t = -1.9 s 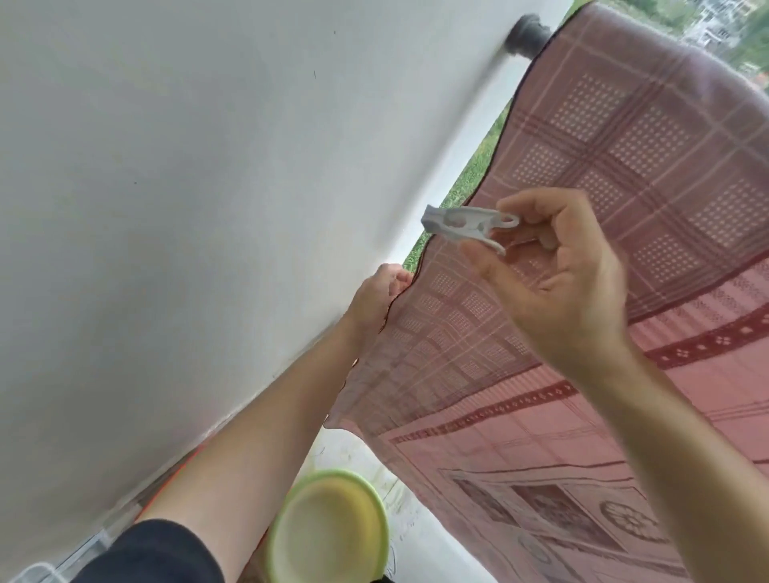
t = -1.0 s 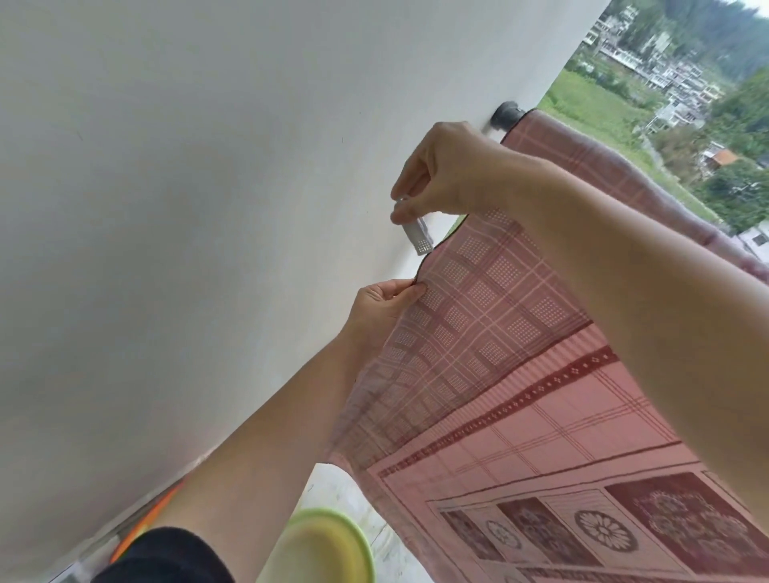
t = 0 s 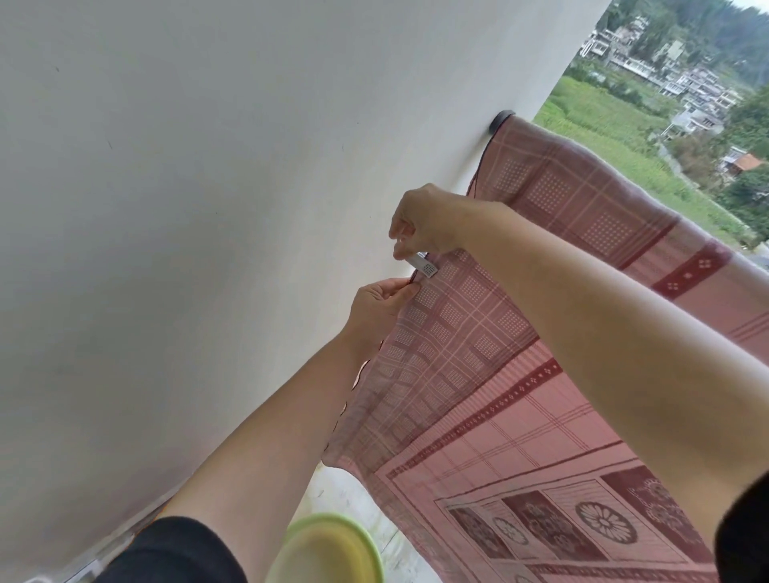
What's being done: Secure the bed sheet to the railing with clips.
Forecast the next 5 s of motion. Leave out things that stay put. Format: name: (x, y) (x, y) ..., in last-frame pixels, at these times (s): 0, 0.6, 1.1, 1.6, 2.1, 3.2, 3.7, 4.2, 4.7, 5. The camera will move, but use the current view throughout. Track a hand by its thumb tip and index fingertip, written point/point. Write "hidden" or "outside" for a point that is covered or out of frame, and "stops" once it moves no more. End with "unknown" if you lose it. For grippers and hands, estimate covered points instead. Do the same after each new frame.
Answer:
left hand: (417, 289)/(421, 283) (342, 302)/(327, 277) (522, 454)/(505, 408) outside unknown
right hand: (393, 255)/(390, 234) (424, 337)/(427, 302) (574, 517)/(594, 482) outside unknown

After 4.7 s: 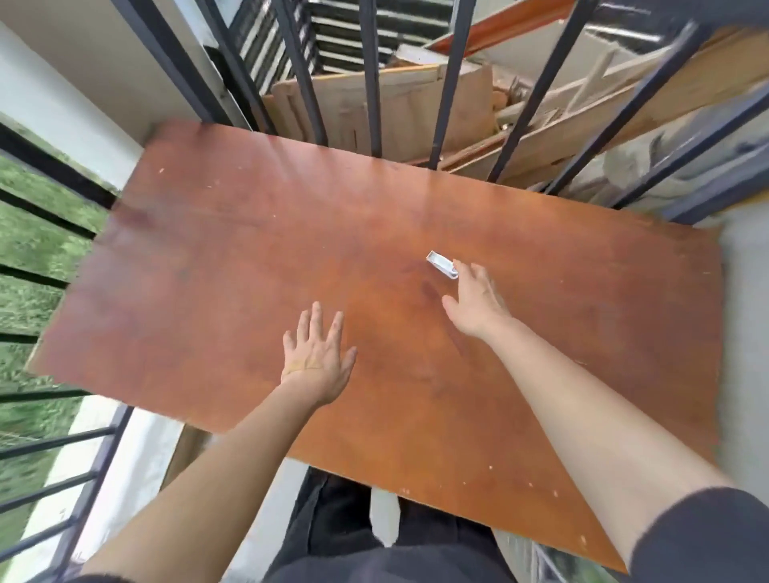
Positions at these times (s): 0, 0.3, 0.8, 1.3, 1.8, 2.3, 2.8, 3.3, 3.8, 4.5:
gray plastic clothes clip: (442, 264) (435, 264) (395, 316) (198, 392) outside hidden hidden hidden hidden hidden
left hand: (352, 342)/(337, 307) (328, 350)/(322, 322) (282, 353)/(278, 333) (86, 568)/(50, 552) outside unknown
right hand: (448, 294)/(458, 260) (434, 279)/(433, 266) (401, 327)/(392, 312) (192, 408)/(191, 395) outside unknown

